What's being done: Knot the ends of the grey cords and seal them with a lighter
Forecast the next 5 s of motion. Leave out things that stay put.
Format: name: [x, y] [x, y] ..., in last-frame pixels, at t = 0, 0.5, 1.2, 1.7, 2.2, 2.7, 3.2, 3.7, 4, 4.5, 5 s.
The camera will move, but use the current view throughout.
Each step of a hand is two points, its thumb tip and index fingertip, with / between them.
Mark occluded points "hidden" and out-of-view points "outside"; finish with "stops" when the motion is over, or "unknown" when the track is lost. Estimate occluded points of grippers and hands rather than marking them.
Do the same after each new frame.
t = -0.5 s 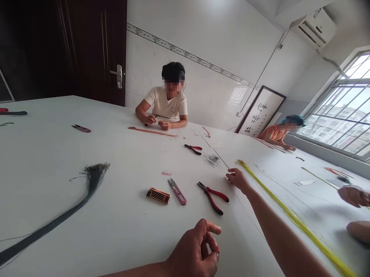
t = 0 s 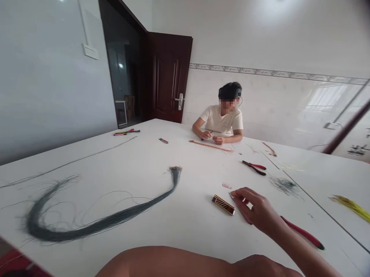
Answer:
bundle of grey cords: [116, 219] [113, 228] [107, 242] [117, 239] [129, 230] [120, 222] [133, 211] [133, 211] [133, 211] [145, 204] [150, 204]
right hand: [236, 197]/[232, 198] [161, 203]/[156, 191] [167, 199]/[163, 188] [168, 198]/[165, 187] [161, 197]/[167, 182] [186, 174]/[187, 169] [186, 174]/[186, 172] [184, 173]/[183, 172] [182, 176]/[181, 176] stops

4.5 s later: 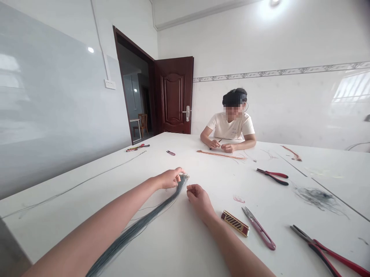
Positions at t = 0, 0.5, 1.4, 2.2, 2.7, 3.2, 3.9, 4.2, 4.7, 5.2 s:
bundle of grey cords: [145, 221] [144, 222] [153, 207] stops
single grey cord: hidden hidden hidden [126, 227] [205, 238] [237, 245] [245, 233] [239, 219] [234, 239] [232, 234]
left hand: [182, 182]/[183, 178] [182, 184]/[183, 178] [172, 187]/[172, 183] [187, 178]/[198, 172] [228, 155]/[215, 122] [224, 151]/[207, 132] [231, 161]/[210, 139] [228, 158]/[207, 137] [237, 160]/[217, 139] [244, 162]/[228, 145]
right hand: [186, 189]/[185, 188] [185, 189]/[185, 189] [186, 190]/[185, 190] [189, 175]/[191, 172] [240, 150]/[248, 141] [237, 156]/[252, 144] [247, 156]/[257, 140] [244, 162]/[250, 144] [244, 164]/[253, 143] [248, 159]/[263, 135]

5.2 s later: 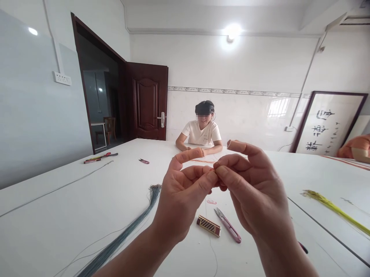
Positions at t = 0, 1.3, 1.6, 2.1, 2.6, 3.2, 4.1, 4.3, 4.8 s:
single grey cord: [211, 245] [205, 248] [201, 246] [199, 238] [200, 247] [201, 248] [212, 248] [207, 245] [206, 246]
left hand: [217, 171]/[203, 155] [203, 180]/[218, 170] [200, 178]/[200, 150] [204, 162]/[187, 148] [203, 177]/[203, 151] [202, 172]/[190, 149] [209, 177]/[204, 154] [205, 170]/[191, 151] [207, 175]/[196, 151]
right hand: [220, 168]/[230, 147] [212, 166]/[216, 157] [207, 169]/[210, 157] [208, 171]/[218, 153] [215, 171]/[222, 157] [212, 171]/[221, 156] [210, 175]/[220, 164] [213, 168]/[220, 163] [216, 174]/[224, 164]

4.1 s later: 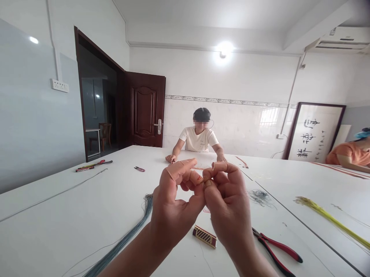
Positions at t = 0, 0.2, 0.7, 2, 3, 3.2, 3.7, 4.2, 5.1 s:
single grey cord: [203, 256] [199, 254] [197, 255] [195, 253] [195, 256] [196, 255] [195, 258] stops
left hand: [202, 186]/[197, 165] [197, 179]/[184, 161] [200, 184]/[189, 162] [196, 177]/[182, 160] [196, 181]/[185, 160] [197, 183]/[184, 161] [192, 185]/[182, 158] [194, 186]/[185, 158] [191, 187]/[186, 159]
right hand: [202, 184]/[212, 174] [205, 177]/[212, 173] [208, 183]/[215, 174] [201, 179]/[206, 176] [204, 173]/[212, 166] [205, 171]/[212, 166] [206, 180]/[211, 167] [206, 184]/[207, 170] [207, 182]/[206, 170]

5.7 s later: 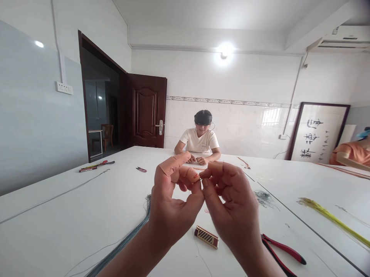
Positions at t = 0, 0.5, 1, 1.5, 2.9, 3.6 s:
left hand: [196, 186]/[191, 158] [197, 186]/[192, 160] [197, 186]/[193, 160] [194, 185]/[189, 157] [203, 179]/[188, 157] [197, 185]/[188, 160]

